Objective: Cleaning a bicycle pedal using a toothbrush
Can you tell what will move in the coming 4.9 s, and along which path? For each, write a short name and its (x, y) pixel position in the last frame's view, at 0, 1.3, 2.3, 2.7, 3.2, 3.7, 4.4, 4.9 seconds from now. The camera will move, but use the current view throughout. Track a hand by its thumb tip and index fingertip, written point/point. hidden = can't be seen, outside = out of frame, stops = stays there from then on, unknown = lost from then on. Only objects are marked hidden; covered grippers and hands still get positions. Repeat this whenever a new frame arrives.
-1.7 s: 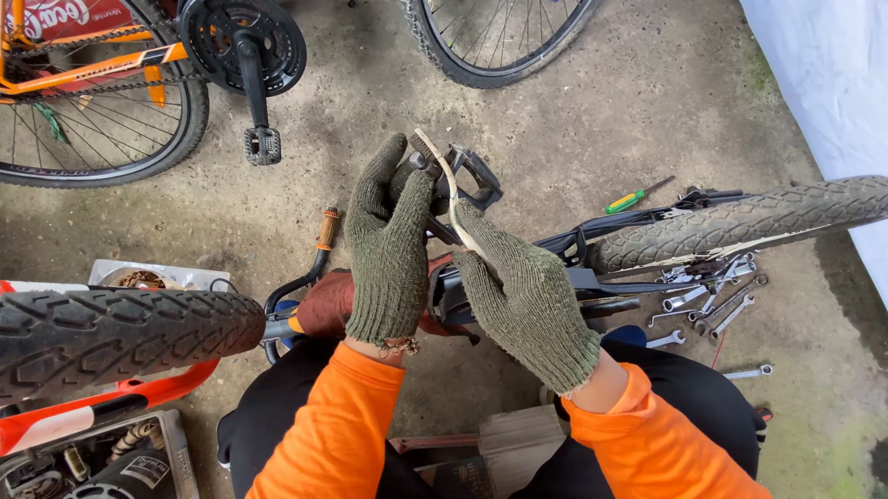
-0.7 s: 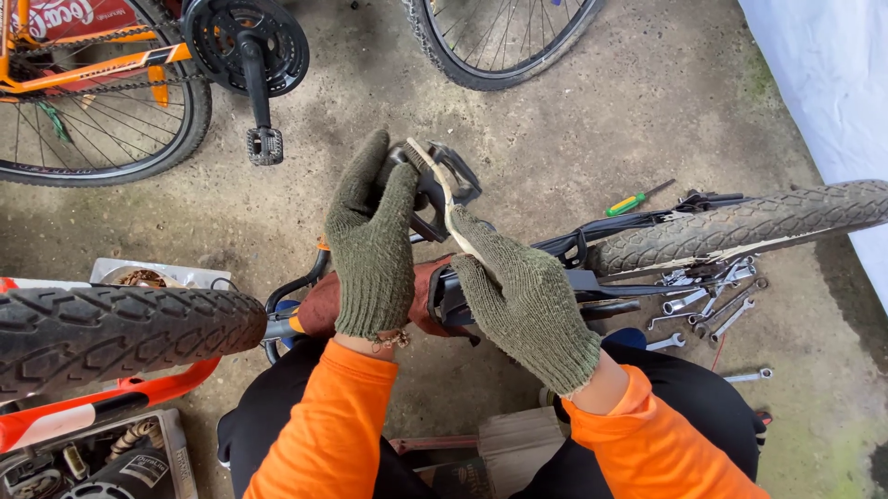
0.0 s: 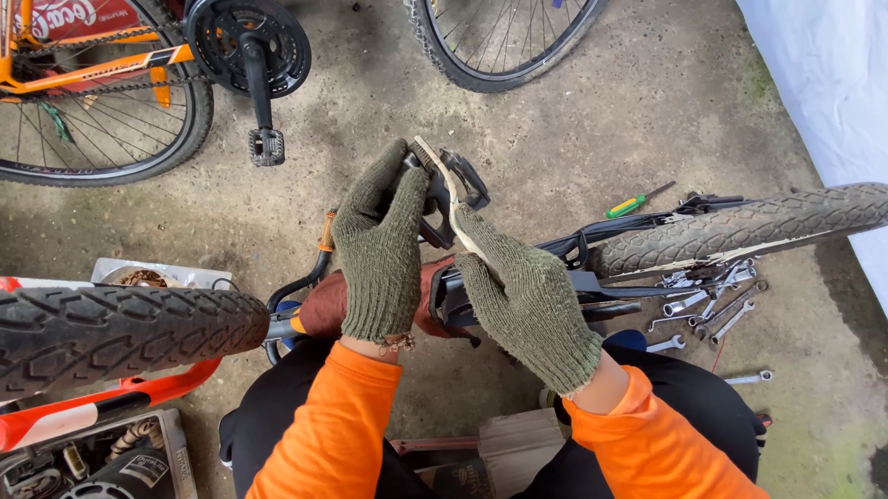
grey metal bicycle pedal: (444, 193) (443, 184) (437, 188) (437, 188) (434, 183) (433, 182) (417, 181) (413, 181)
left hand: (428, 173)/(406, 148) (415, 170)/(383, 136) (409, 169)/(387, 136) (414, 170)/(393, 137) (409, 163)/(390, 134) (430, 168)/(402, 131) (417, 169)/(391, 124) (432, 173)/(389, 118)

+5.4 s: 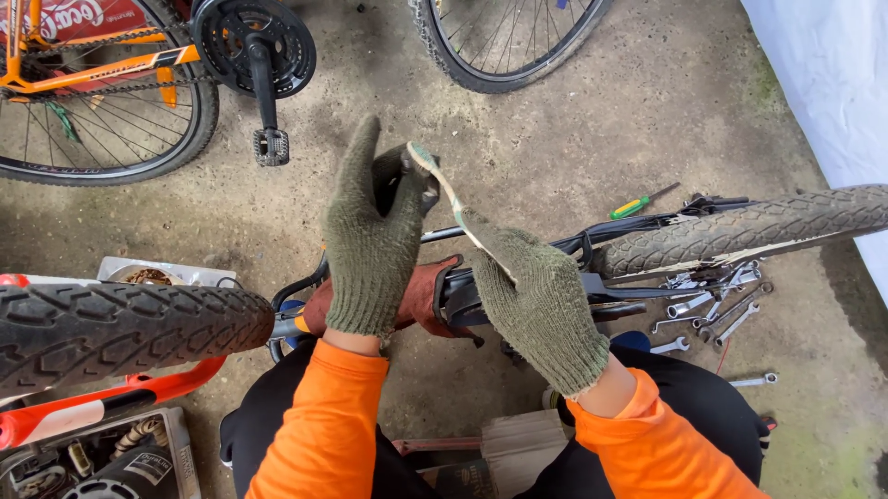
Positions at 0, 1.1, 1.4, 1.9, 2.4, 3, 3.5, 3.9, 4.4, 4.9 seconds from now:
grey metal bicycle pedal: (400, 177) (392, 174) (422, 180) (431, 181) (434, 179) (391, 185) (380, 186) (386, 189) (382, 179) (390, 181)
left hand: (415, 174)/(370, 123) (350, 146)/(330, 122) (380, 157)/(363, 126) (389, 181)/(381, 152) (368, 178)/(389, 145) (339, 148)/(339, 122) (325, 141)/(336, 131) (335, 137)/(335, 125) (321, 126)/(310, 114) (335, 142)/(325, 120)

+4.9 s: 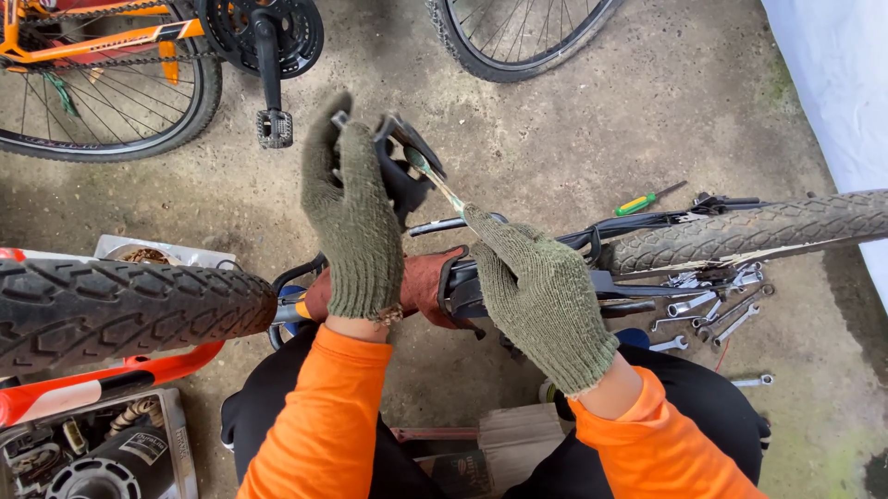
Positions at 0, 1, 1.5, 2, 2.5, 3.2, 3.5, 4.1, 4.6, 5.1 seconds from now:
grey metal bicycle pedal: (400, 168) (397, 164) (400, 160) (368, 148) (368, 157) (384, 167) (370, 158) (350, 161) (449, 192) (457, 194)
white and green toothbrush: (458, 204) (460, 203) (455, 220) (434, 235) (430, 238) (436, 229) (442, 248) (428, 261) (507, 196) (505, 198)
left hand: (345, 125)/(335, 102) (339, 133)/(331, 102) (331, 131)/(335, 110) (325, 133)/(346, 122) (338, 144)/(358, 138) (359, 153)/(376, 143) (387, 176)/(375, 146) (311, 154)/(335, 154) (410, 166)/(420, 123) (405, 139)/(428, 111)
right hand: (488, 251)/(469, 212) (488, 245)/(473, 206) (480, 270)/(460, 236) (477, 278)/(448, 242) (476, 279)/(447, 242) (478, 271)/(457, 247) (475, 283)/(456, 259) (459, 305)/(438, 263) (515, 257)/(513, 207) (516, 255)/(513, 209)

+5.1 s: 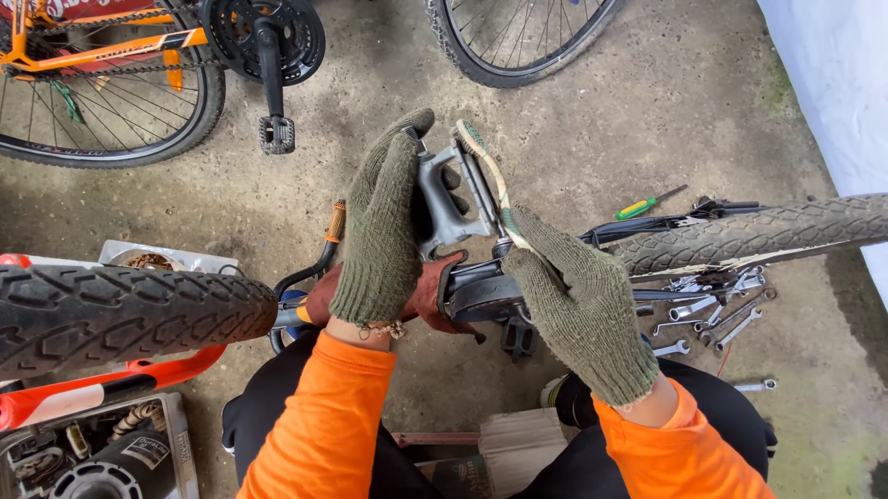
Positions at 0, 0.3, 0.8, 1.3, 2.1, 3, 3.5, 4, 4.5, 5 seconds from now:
grey metal bicycle pedal: (455, 197) (413, 178) (423, 183) (429, 183) (402, 179) (426, 191) (416, 193) (424, 193) (371, 177) (432, 203)
white and green toothbrush: (504, 201) (491, 217) (493, 213) (494, 214) (476, 218) (444, 261) (445, 254) (447, 259) (457, 241) (464, 239)
left hand: (403, 143)/(426, 115) (395, 157)/(377, 106) (374, 134)/(393, 107) (389, 143)/(401, 113) (361, 145)/(390, 115) (367, 152)/(399, 133) (372, 159)/(403, 144) (376, 153)/(408, 143) (330, 146)/(359, 127) (395, 161)/(410, 143)
right hand: (515, 257)/(511, 211) (511, 270)/(498, 224) (515, 265)/(501, 220) (519, 264)/(500, 219) (505, 272)/(494, 221) (461, 298)/(444, 249) (463, 303)/(450, 247) (468, 297)/(450, 247) (482, 293)/(461, 251) (490, 283)/(473, 241)

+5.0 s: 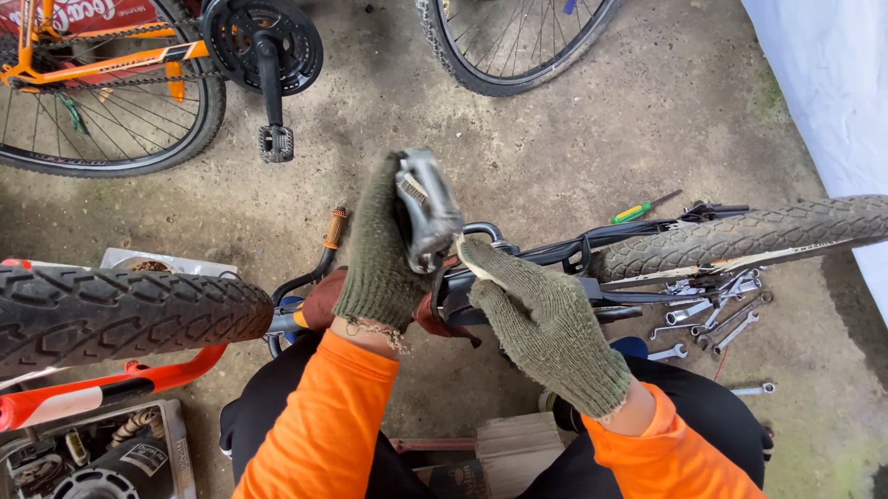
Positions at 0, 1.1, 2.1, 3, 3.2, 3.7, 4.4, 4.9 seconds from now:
grey metal bicycle pedal: (429, 209) (435, 213) (455, 185) (436, 197) (430, 195) (428, 195) (467, 235) (464, 233)
white and green toothbrush: (459, 244) (477, 230) (491, 215) (477, 224) (491, 212) (499, 208) (513, 203) (518, 206)
left hand: (392, 169)/(407, 150) (399, 172)/(428, 155) (412, 160)/(429, 140) (433, 171)/(459, 147) (429, 165)/(456, 148) (391, 154)/(421, 151) (442, 188)/(454, 166) (427, 184)/(443, 160)
right hand: (485, 287)/(469, 246) (498, 267)/(484, 225) (500, 264)/(501, 218) (494, 269)/(492, 228) (504, 256)/(502, 228) (526, 242)/(511, 215) (528, 240)/(527, 210) (538, 243)/(534, 214)

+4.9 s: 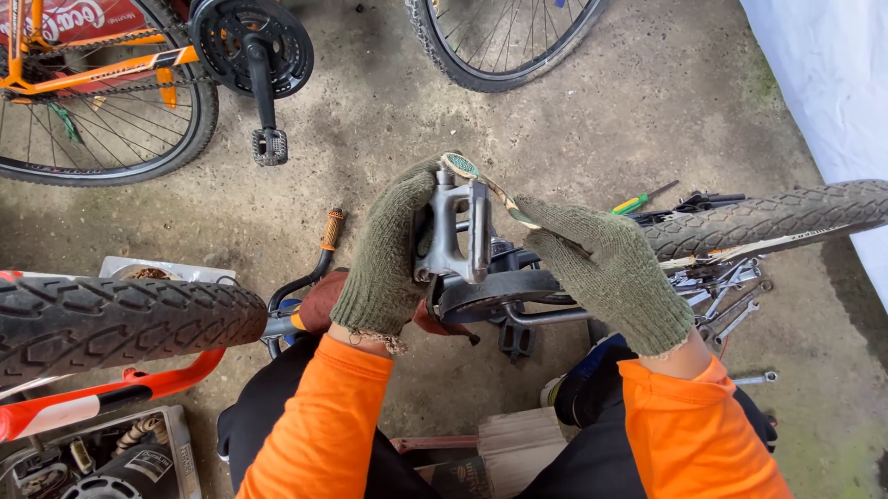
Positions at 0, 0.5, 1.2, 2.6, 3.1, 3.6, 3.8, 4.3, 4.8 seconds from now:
grey metal bicycle pedal: (455, 230) (444, 227) (436, 228) (455, 245) (453, 241) (444, 233) (465, 251) (469, 253) (462, 249)
white and green toothbrush: (506, 201) (507, 208) (503, 208) (494, 213) stops
left hand: (416, 182)/(431, 158) (398, 179)/(416, 153) (415, 178)/(445, 154) (434, 168)/(450, 157) (438, 163)/(453, 155) (415, 180)/(435, 157) (437, 176)/(452, 155) (441, 173)/(464, 167) (417, 172)/(443, 156)
right hand: (528, 238)/(523, 208) (524, 241)/(516, 210) (521, 241)/(512, 211) (517, 249)/(510, 220) (514, 247)/(505, 215) (508, 249)/(503, 218) (512, 252)/(508, 221) stops

